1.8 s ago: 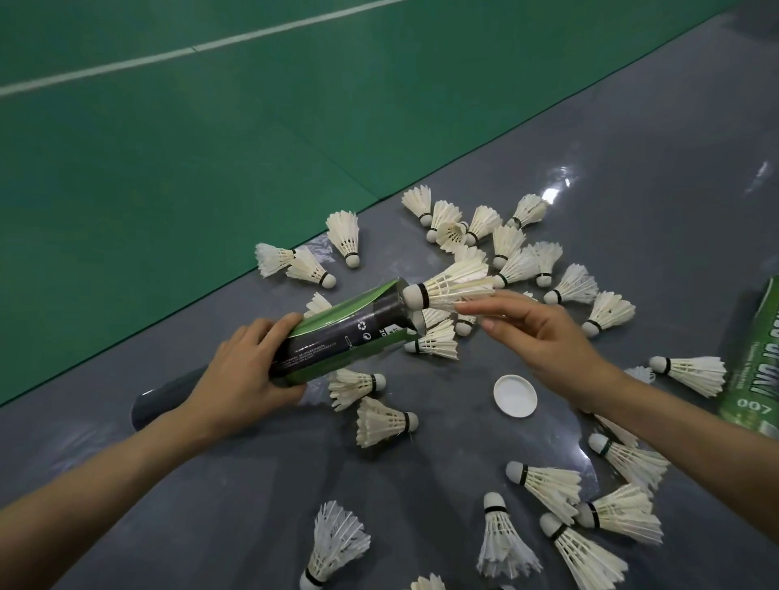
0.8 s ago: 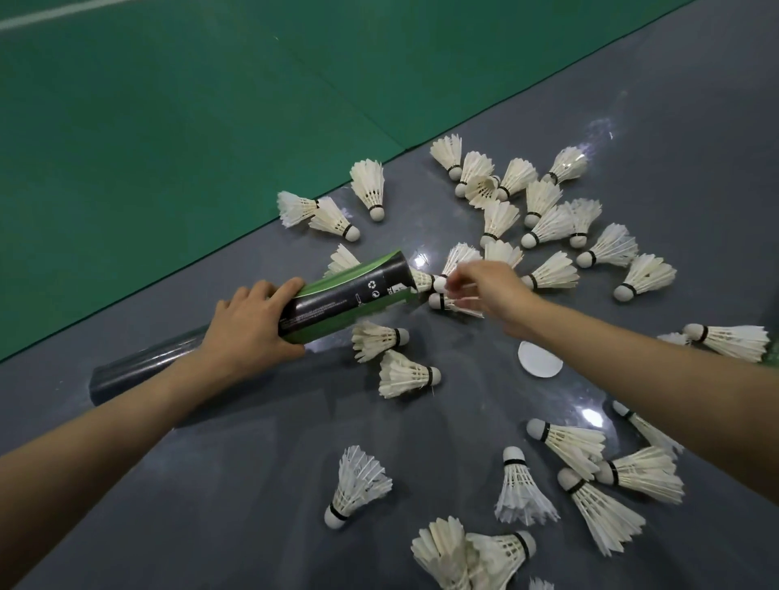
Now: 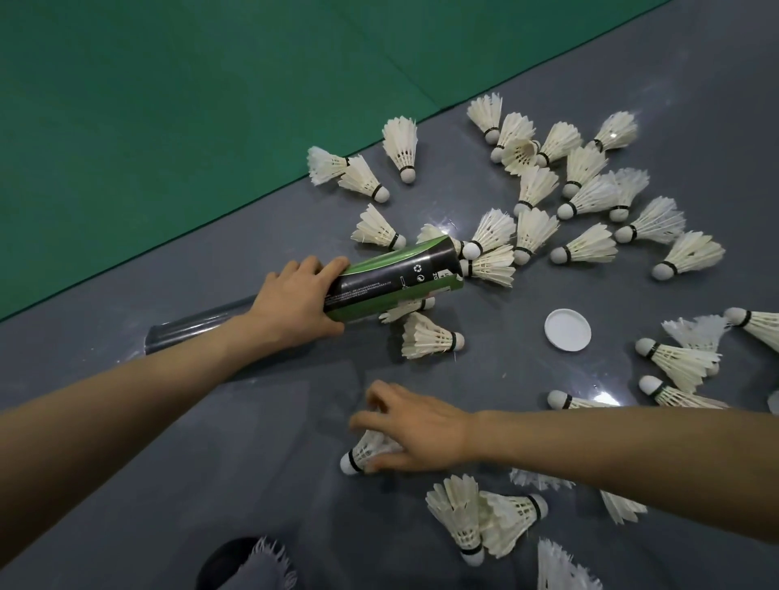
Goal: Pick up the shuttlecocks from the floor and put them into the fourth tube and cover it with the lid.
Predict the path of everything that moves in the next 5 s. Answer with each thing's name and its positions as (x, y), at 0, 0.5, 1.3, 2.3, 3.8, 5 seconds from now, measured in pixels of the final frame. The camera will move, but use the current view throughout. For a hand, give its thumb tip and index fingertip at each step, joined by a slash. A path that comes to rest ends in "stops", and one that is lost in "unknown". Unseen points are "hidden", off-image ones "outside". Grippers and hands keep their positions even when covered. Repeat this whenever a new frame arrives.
black and green shuttlecock tube: (307, 302) (281, 307) (352, 289) (397, 322) (384, 310) (462, 327)
white shuttlecock: (370, 451) (414, 325) (530, 224) hidden hidden hidden
white shuttlecock: (536, 478) (536, 478) (536, 478) (536, 478) (564, 231) hidden
left hand: (346, 320)/(348, 256) (325, 322)/(321, 249) (382, 318)/(384, 237) (430, 353)/(446, 273) (411, 337)/(413, 255) (492, 362)/(523, 283)
right hand: (369, 457)/(350, 418) (433, 334)/(441, 314) (526, 224)/(556, 195) (547, 300)/(530, 299) (564, 243)/(542, 246) (647, 354)/(601, 337)

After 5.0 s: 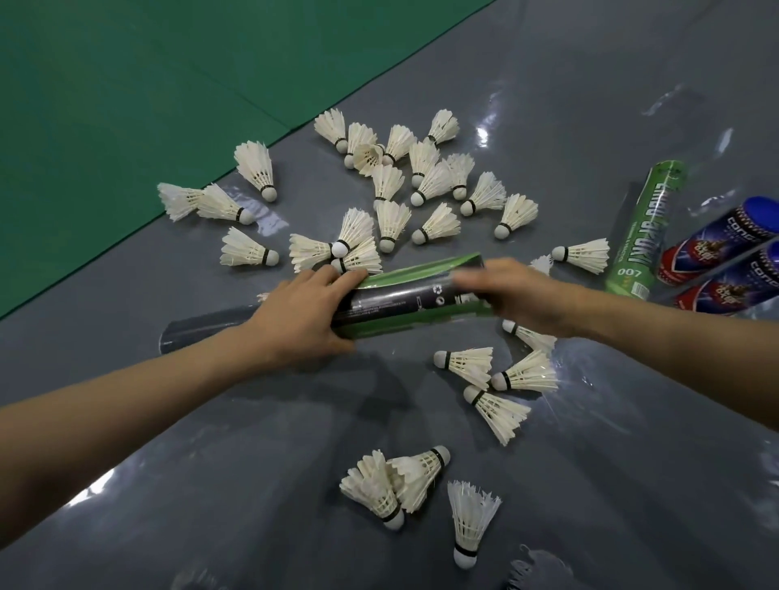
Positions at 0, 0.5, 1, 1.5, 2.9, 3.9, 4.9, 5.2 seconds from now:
black and green shuttlecock tube: (325, 314) (307, 340) (277, 324) (255, 301) (239, 377) (242, 371) (224, 318) (219, 304)
cream feather shuttlecock: (527, 375) (523, 370) (492, 281) (383, 214) hidden hidden hidden hidden
cream feather shuttlecock: (374, 488) (374, 488) (374, 488) (374, 488) (374, 436) (379, 344) stops
cream feather shuttlecock: (419, 474) (419, 474) (419, 474) (419, 474) (404, 374) (418, 350) stops
white shuttlecock: (470, 521) (470, 521) (470, 521) (470, 521) (470, 521) (420, 435) (349, 222) hidden
left hand: (359, 338)/(368, 262) (355, 356)/(361, 286) (329, 339)/(326, 265) (293, 328)/(283, 250) (287, 381)/(285, 308) (286, 375)/(280, 304) (267, 334)/(259, 265) (266, 318)/(253, 248)
right hand: (441, 288)/(422, 287) (523, 379)/(535, 371) (495, 298)/(494, 288) (400, 237)/(381, 241) (415, 431)/(370, 435) (424, 424)/(405, 417) (348, 232)/(341, 208) (329, 275)/(313, 251)

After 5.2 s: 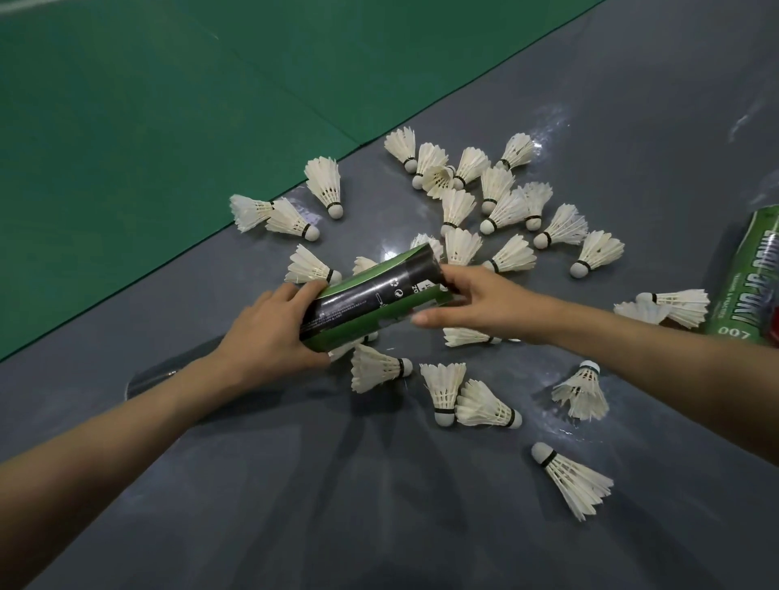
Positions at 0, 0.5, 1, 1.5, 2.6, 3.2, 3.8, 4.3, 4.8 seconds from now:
black and green shuttlecock tube: (290, 333) (301, 334) (284, 342) (281, 345) (241, 333) (272, 314) (224, 335) (244, 331) (333, 290)
cream feather shuttlecock: (379, 369) (379, 369) (375, 368) (413, 321) stops
cream feather shuttlecock: (421, 256) (421, 256) (421, 256) (421, 256) (441, 239) hidden hidden hidden hidden
cream feather shuttlecock: (461, 246) (461, 246) (461, 246) (461, 246) (461, 246) (461, 246) (452, 255) (430, 252) (469, 199)
left hand: (335, 352)/(328, 276) (340, 351)/(325, 275) (317, 358)/(304, 291) (317, 356)/(302, 298) (296, 339)/(283, 277) (327, 331)/(314, 258) (290, 326)/(269, 268) (307, 326)/(286, 265) (384, 299)/(362, 232)
right hand: (415, 320)/(398, 291) (413, 258)/(415, 258) (402, 391)/(373, 337) (417, 349)/(433, 322) (448, 243)/(452, 224) (404, 217)/(377, 246) (427, 230)/(428, 231) (435, 249)/(440, 246) (490, 199)/(476, 205)

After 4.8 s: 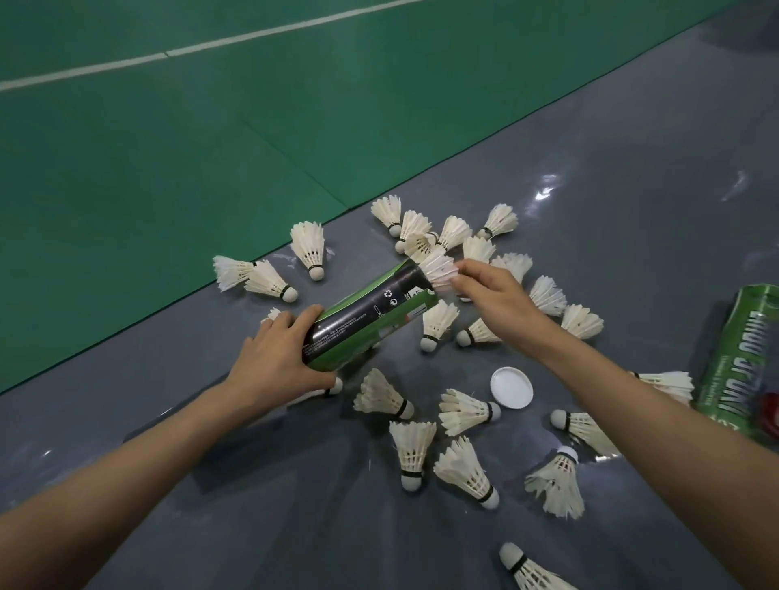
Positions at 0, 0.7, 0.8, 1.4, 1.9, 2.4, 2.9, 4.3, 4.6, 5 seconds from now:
black and green shuttlecock tube: (290, 361) (371, 308) (354, 311) (172, 322) (159, 301) (162, 310) (213, 314) (166, 319) (147, 332) (139, 332)
cream feather shuttlecock: (309, 248) (309, 248) (309, 248) (309, 248) (303, 249) (358, 294) (382, 359) stops
cream feather shuttlecock: (269, 281) (269, 281) (269, 281) (269, 281) (269, 281) (269, 281) (269, 281) (269, 281) (255, 282) (287, 288)
left hand: (342, 373)/(326, 302) (419, 331)/(405, 258) (406, 330)/(388, 257) (244, 321)/(236, 265) (220, 282)/(188, 246) (231, 292)/(198, 248) (290, 311)/(260, 248) (210, 316)/(169, 274) (192, 314)/(150, 284) (189, 311)/(147, 280)
right hand: (450, 277)/(435, 283) (503, 210)/(485, 247) (483, 229)/(461, 251) (339, 246)/(326, 252) (280, 251)/(293, 220) (348, 276)/(364, 285) (434, 280)/(441, 293) (288, 270)/(284, 260) (263, 289)/(239, 258) (243, 297)/(225, 258)

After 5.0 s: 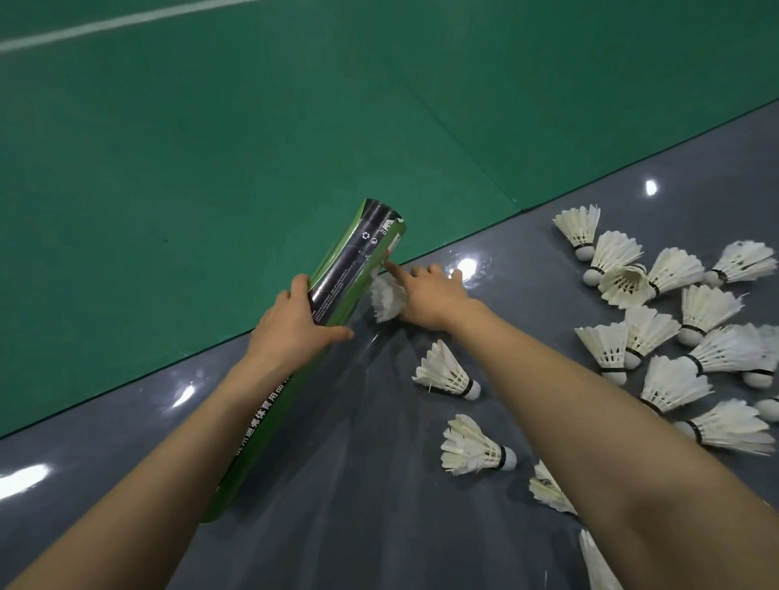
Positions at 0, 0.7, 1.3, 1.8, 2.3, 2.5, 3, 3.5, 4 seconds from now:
black and green shuttlecock tube: (302, 347) (404, 364) (441, 371) (390, 340) (340, 321) (346, 308) (466, 323) (560, 353) (574, 378)
cream feather shuttlecock: (461, 318) (543, 355) (543, 355) (543, 355) (543, 355) (543, 355) (543, 355) hidden hidden
white shuttlecock: (388, 297) (670, 295) (727, 307) hidden hidden hidden hidden hidden hidden
left hand: (356, 333)/(311, 283) (467, 380)/(444, 301) (503, 398)/(499, 307) (436, 367)/(434, 277) (388, 337)/(383, 257) (385, 328)/(387, 249) (520, 356)/(544, 282) (638, 384)/(653, 296) (650, 416)/(656, 331)
right hand: (401, 313)/(386, 261) (655, 296)/(656, 295) (713, 297)/(667, 309) (609, 298)/(560, 294) (539, 206)/(481, 248) (511, 207)/(477, 220) (670, 288)/(634, 307) outside outside

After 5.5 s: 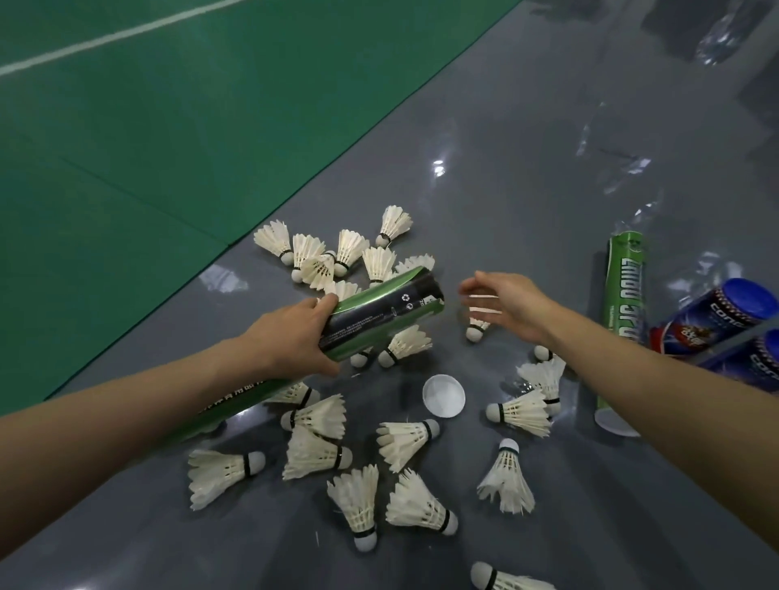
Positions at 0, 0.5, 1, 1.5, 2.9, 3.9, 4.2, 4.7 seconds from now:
black and green shuttlecock tube: (286, 365) (297, 348) (236, 384) (226, 379) (363, 392) (278, 393) (263, 385) (325, 370)
white shuttlecock: hidden hidden (415, 282) (436, 253) hidden hidden hidden hidden
white shuttlecock: (543, 378) (543, 378) (543, 378) (543, 378) (543, 378) (475, 292) hidden hidden
left hand: (344, 364)/(342, 297) (346, 353)/(337, 291) (297, 372)/(285, 315) (293, 369)/(287, 308) (429, 412)/(433, 337) (356, 395)/(351, 317) (338, 387)/(334, 303) (397, 374)/(392, 295)
right hand: (474, 273)/(461, 289) (475, 298)/(480, 258) (426, 289)/(419, 259) (438, 247)/(436, 257) (580, 351)/(566, 346) (477, 286)/(481, 291) (448, 240)/(416, 284) (473, 255)/(455, 289)

